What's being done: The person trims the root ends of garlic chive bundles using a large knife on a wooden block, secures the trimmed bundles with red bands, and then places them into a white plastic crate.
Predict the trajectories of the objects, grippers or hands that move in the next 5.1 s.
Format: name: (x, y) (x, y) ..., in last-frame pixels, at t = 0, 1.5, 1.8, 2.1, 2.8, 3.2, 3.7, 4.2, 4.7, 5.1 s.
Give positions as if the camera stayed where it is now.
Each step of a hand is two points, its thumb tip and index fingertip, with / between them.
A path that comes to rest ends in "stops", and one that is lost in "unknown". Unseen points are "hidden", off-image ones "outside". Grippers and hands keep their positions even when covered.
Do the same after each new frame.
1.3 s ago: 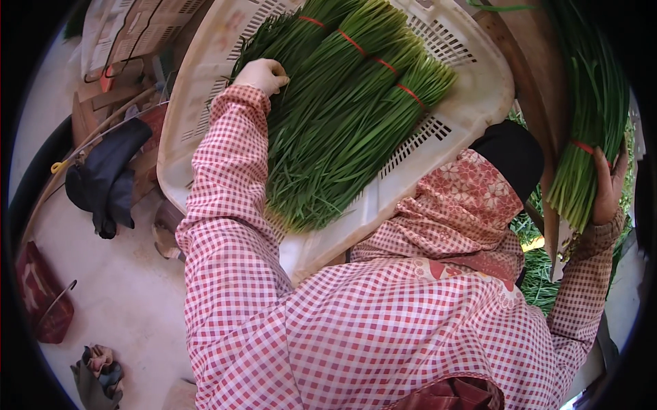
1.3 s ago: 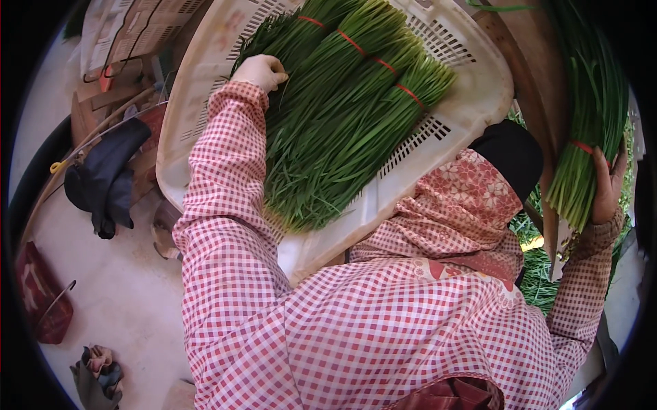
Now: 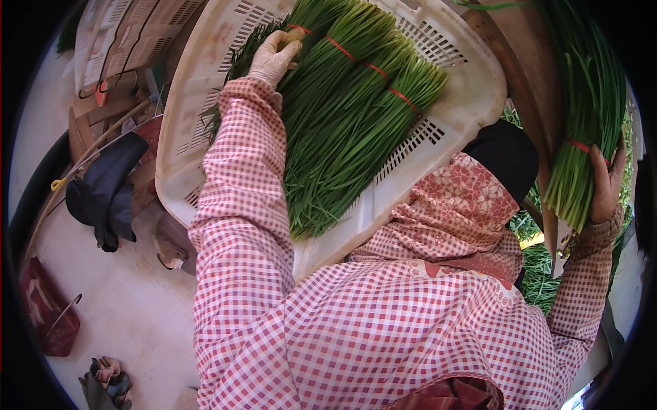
large garlic chive bundle with red band: (587, 108) (585, 93) (590, 113) (591, 133) (589, 104) (588, 81) hidden (236, 92) (266, 71) (263, 72)
garlic chive bundle with red band: (285, 53) (286, 52) (297, 56) (272, 59) (299, 71) (307, 57) (298, 58) (293, 68) (289, 79) (289, 79)
left hand: (298, 40)/(296, 42) (284, 52)/(269, 34) (308, 49)/(285, 13) (288, 38)/(289, 33) (321, 53)/(302, 36) (343, 48)/(303, 28) (343, 42)/(306, 32) (344, 40)/(316, 26) (360, 57)/(327, 39) (338, 59)/(313, 37)
right hand: (594, 148)/(608, 124) (590, 149)/(606, 125) (591, 162)/(612, 139) (592, 171)/(611, 148) (591, 162)/(614, 140) (577, 161)/(592, 128) unknown

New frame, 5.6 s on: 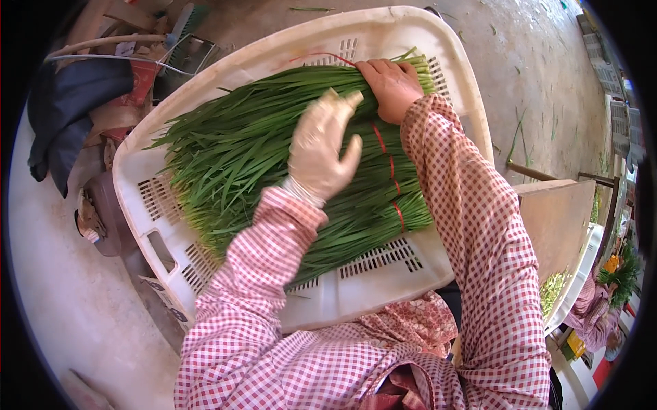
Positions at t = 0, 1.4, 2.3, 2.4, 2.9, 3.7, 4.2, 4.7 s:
large garlic chive bundle with red band: (287, 106) (296, 101) (330, 120) stops
left hand: (355, 138)/(353, 96) (330, 118)/(301, 75) (493, 384)/(532, 339) (491, 404)/(527, 349) (429, 406)/(495, 385) outside/(482, 384) (472, 406)/(481, 380) (499, 385)/(512, 365)
right hand: (381, 101)/(361, 64) (407, 153)/(414, 134) (481, 363)/(496, 358) (476, 372)/(487, 373) (454, 399)/(463, 392) (443, 395)/(452, 391) (448, 388)/(450, 383) (442, 392)/(453, 384)

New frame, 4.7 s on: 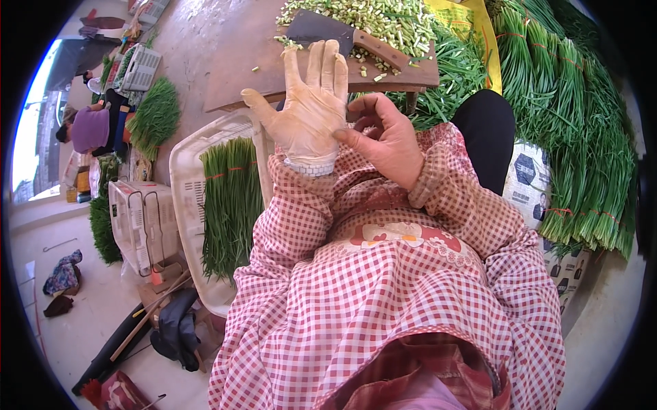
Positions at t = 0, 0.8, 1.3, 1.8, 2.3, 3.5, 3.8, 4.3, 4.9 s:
left hand: (235, 99)/(291, 45) (276, 83)/(304, 40) (294, 87)/(334, 47) (301, 84)/(333, 61) (295, 87)/(343, 62) (307, 90)/(355, 52) unknown
right hand: (341, 131)/(351, 111) (348, 137)/(350, 128) (352, 126)/(350, 123) (349, 167)/(351, 160) (353, 175)/(353, 166) (358, 137)/(371, 103) (367, 123)/(367, 115) (357, 141)/(354, 140) (389, 135)/(386, 124)

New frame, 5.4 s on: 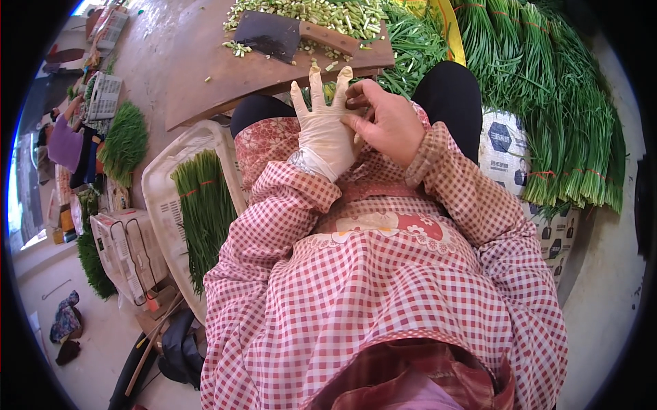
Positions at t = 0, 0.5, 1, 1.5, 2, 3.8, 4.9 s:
left hand: (359, 130)/(361, 97) (361, 136)/(357, 102) (366, 138)/(371, 109) (365, 136)/(374, 108) (364, 140)/(367, 116) (295, 66)/(310, 73) (249, 73)/(261, 80)
right hand: (349, 117)/(352, 96) (353, 125)/(354, 110) (359, 136)/(356, 122) (351, 136)/(350, 132) (347, 140)/(347, 130) (422, 233)/(427, 235) (518, 199)/(538, 206)

